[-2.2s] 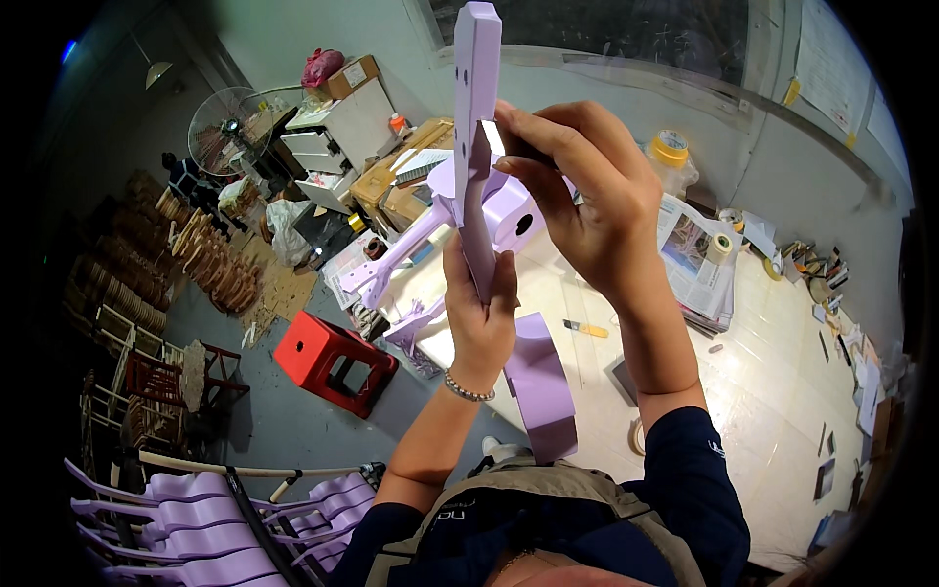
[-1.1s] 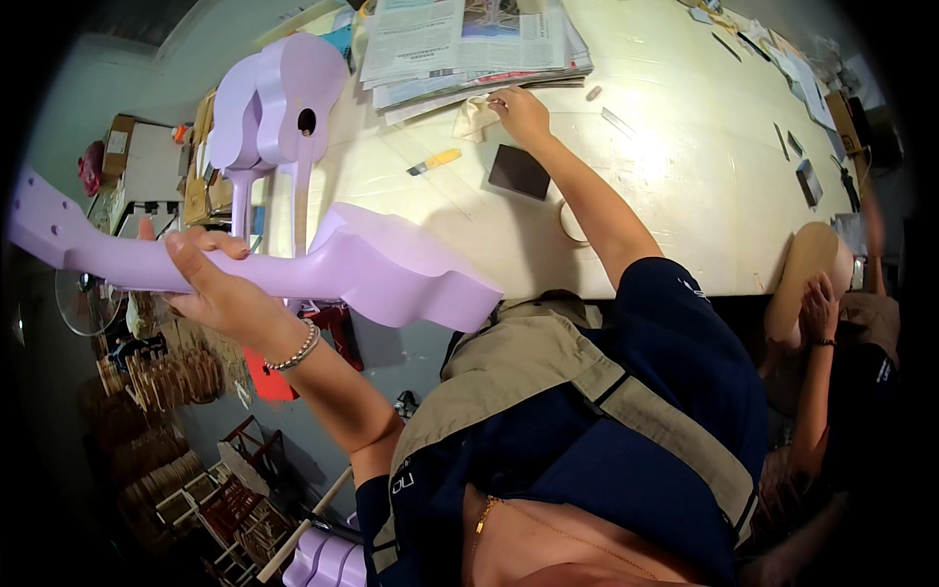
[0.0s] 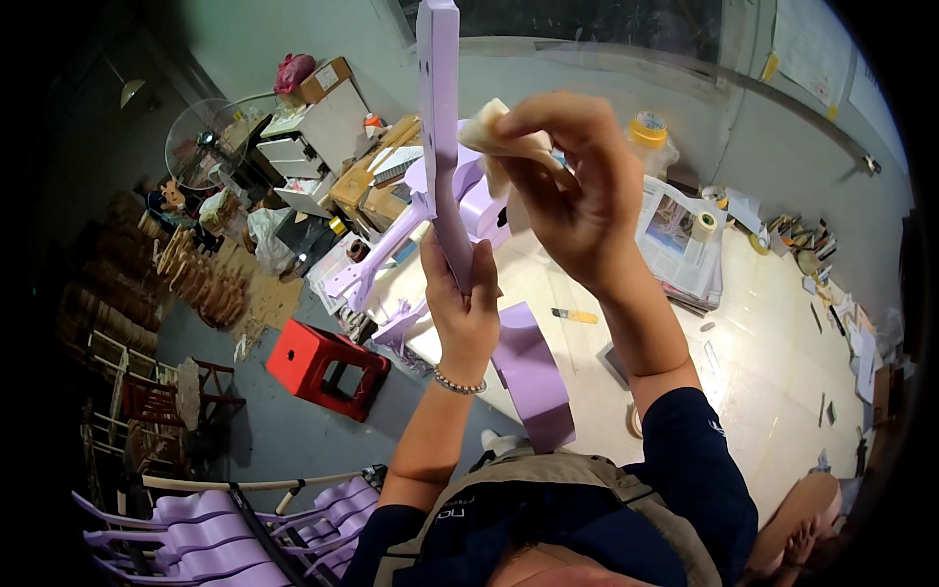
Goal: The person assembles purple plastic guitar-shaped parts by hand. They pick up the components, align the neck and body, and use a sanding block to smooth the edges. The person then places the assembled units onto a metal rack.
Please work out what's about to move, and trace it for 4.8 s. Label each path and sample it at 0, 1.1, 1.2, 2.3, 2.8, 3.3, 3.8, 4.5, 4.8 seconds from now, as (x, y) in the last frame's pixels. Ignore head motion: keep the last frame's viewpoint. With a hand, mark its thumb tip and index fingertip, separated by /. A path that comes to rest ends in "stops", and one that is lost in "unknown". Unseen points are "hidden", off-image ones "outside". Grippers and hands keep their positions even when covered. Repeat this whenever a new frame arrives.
purple ukulele: (491, 316) (490, 312) (492, 312) (477, 297) (472, 286) (486, 303) (485, 309) (492, 308) (494, 302)
small white cloth: (499, 139) (423, 127) (422, 109) (554, 239) (633, 315) (611, 314) stops
left hand: (480, 246)/(449, 209) (483, 256)/(450, 224) (484, 254)/(450, 223) (441, 195)/(423, 188) (433, 184)/(417, 187) (442, 204)/(423, 196) (450, 217)/(423, 204) (460, 211)/(433, 200) (456, 199)/(428, 191)
right hand: (488, 157)/(498, 126) (452, 120)/(453, 113) (451, 117)/(454, 108) (557, 222)/(565, 220) (628, 320)/(637, 310) (601, 274)/(600, 265) (398, 55)/(370, 69) (424, 36)/(391, 59) (455, 43)/(392, 72)

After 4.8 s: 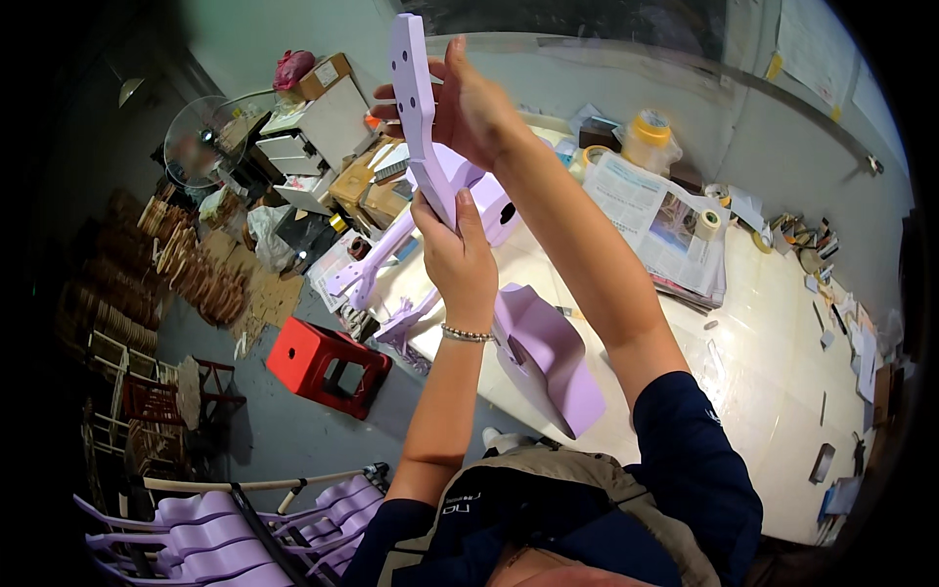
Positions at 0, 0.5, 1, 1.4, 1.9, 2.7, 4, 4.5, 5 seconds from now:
purple ukulele: (500, 301) (502, 293) (503, 289) (503, 287) (514, 293) (481, 305) (460, 325) (469, 320) (503, 295)
strip of purple-painted masking tape: hidden hidden hidden hidden hidden hidden (420, 294) (423, 288) (456, 375)
left hand: (462, 196)/(432, 188) (464, 182)/(438, 173) (467, 179)/(441, 169) (469, 187)/(441, 175) (485, 192)/(452, 176) (421, 210)/(416, 194) (404, 246)/(383, 225) (393, 231)/(375, 226) (425, 438)/(411, 447)
right hand: (461, 36)/(396, 65) (444, 50)/(401, 78) (453, 49)/(410, 77) (447, 52)/(410, 77) (472, 43)/(414, 74) (504, 214)/(454, 243) (447, 337)/(449, 273) (452, 311)/(461, 269) (480, 238)/(484, 209)

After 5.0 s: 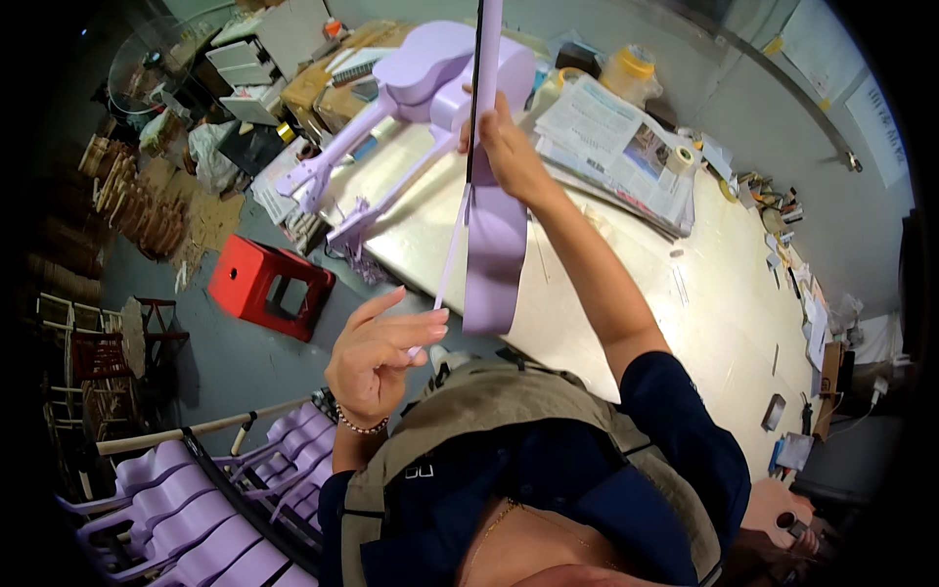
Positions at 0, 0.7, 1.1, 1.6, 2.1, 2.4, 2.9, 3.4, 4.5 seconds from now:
purple ukulele: (487, 183) (511, 209) (511, 213) (519, 187) (552, 212) (549, 277) (530, 327) (536, 323) (540, 324)
strip of purple-painted masking tape: (450, 257) (268, 279) (137, 358) (307, 302) (350, 226) hidden hidden hidden hidden
left hand: (413, 337)/(397, 348) (160, 379)/(163, 376) (103, 460)/(104, 457) (307, 304)/(305, 300) (355, 224)/(340, 216) (326, 234)/(317, 241) (522, 292)/(537, 298) (520, 280)/(547, 297) (545, 295)/(541, 294)
right hand: (472, 116)/(470, 95) (525, 183)/(476, 158) (545, 194)/(483, 182) (511, 165)/(560, 125) (559, 198)/(611, 166) (547, 264)/(558, 230) (531, 295)/(528, 283) (536, 253)/(550, 235) (553, 228)/(558, 224)

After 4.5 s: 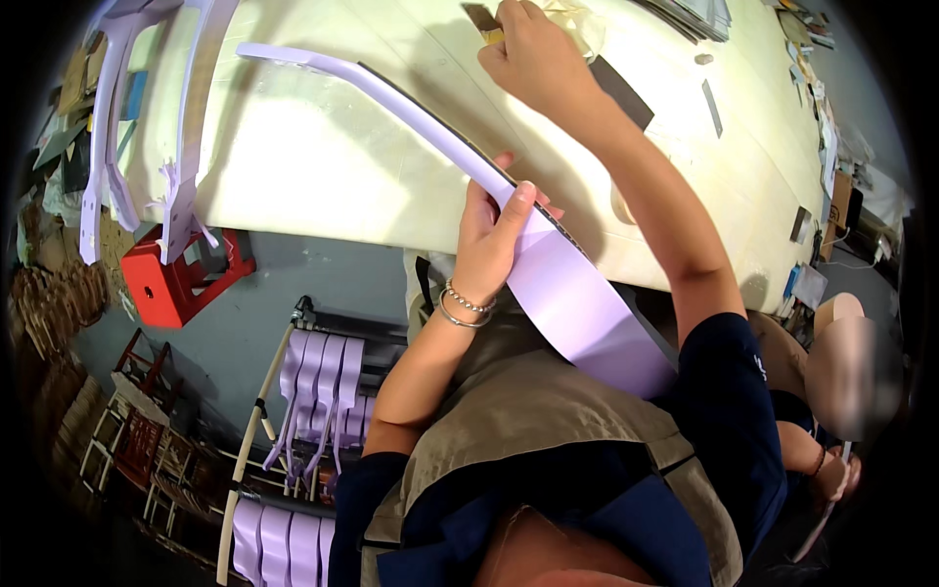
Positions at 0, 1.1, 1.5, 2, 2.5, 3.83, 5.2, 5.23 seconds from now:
yellow-handled scraper knife: (489, 28) (575, 184) (572, 187) (546, 207) (552, 216) (559, 218) (522, 10) (503, 5)
left hand: (526, 186)/(507, 158) (489, 149)/(499, 156) (490, 147)/(500, 158) (491, 147)/(502, 159) (492, 146)/(503, 164) (487, 148)/(495, 161) (554, 229)/(484, 153) (553, 230)/(484, 153)
right hand: (498, 38)/(504, 28) (563, 194)/(549, 196) (575, 197)/(565, 186) (567, 198)/(566, 195) (577, 208)/(583, 207) (591, 215)/(582, 211) outside outside

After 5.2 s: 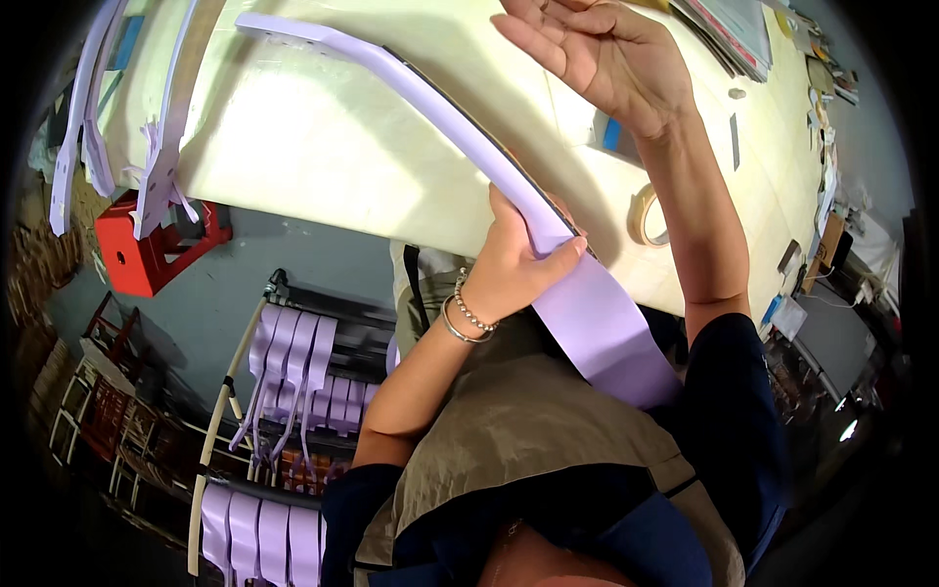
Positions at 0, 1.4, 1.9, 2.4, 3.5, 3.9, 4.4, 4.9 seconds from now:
dark sanding block with blue edge: (616, 136) (616, 136) (616, 136) (616, 136) (616, 136) (616, 136) (616, 136) (647, 155)
yellow-handled scraper knife: (594, 3) (437, 22) (472, 37) (563, 100) (641, 229) (646, 237) (602, 64) hidden
left hand: (575, 244)/(512, 150) (577, 238)/(518, 152) (576, 238)/(519, 155) (577, 234)/(518, 156) (490, 182)/(509, 145) (498, 184)/(512, 150) (560, 220)/(517, 149) (543, 201)/(502, 151)
right hand: outside (423, 44)/(412, 36) (457, 71)/(445, 57) (523, 132)/(509, 117) (603, 234)/(598, 221) (611, 246)/(606, 234) (617, 36)/(613, 26) (634, 191)/(655, 114)

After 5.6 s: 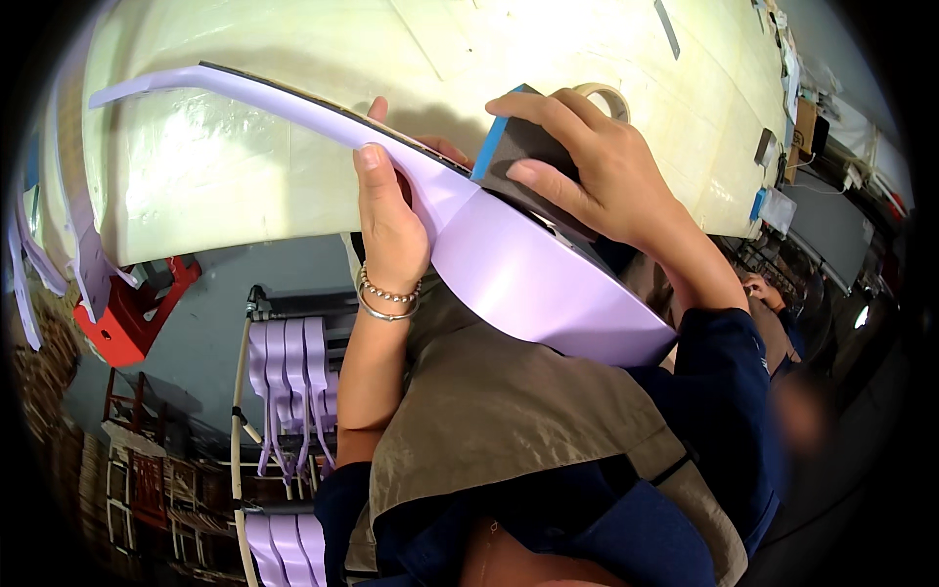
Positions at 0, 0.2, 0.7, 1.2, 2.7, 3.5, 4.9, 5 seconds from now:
purple ukulele: (448, 195) (448, 194) (448, 190) (449, 187) (749, 8) (384, 98) (390, 117) (392, 118)
dark sanding block with blue edge: (531, 158) (511, 148) (426, 100) (278, 54) hidden outside (625, 37) (659, 63)
left hand: (361, 143)/(387, 105) (357, 142)/(384, 105) (370, 143)/(431, 122) (380, 149)/(392, 108) unknown
right hand: (520, 163)/(503, 105) (503, 151)/(489, 100) (381, 83)/(393, 36) (228, 33)/outside unknown

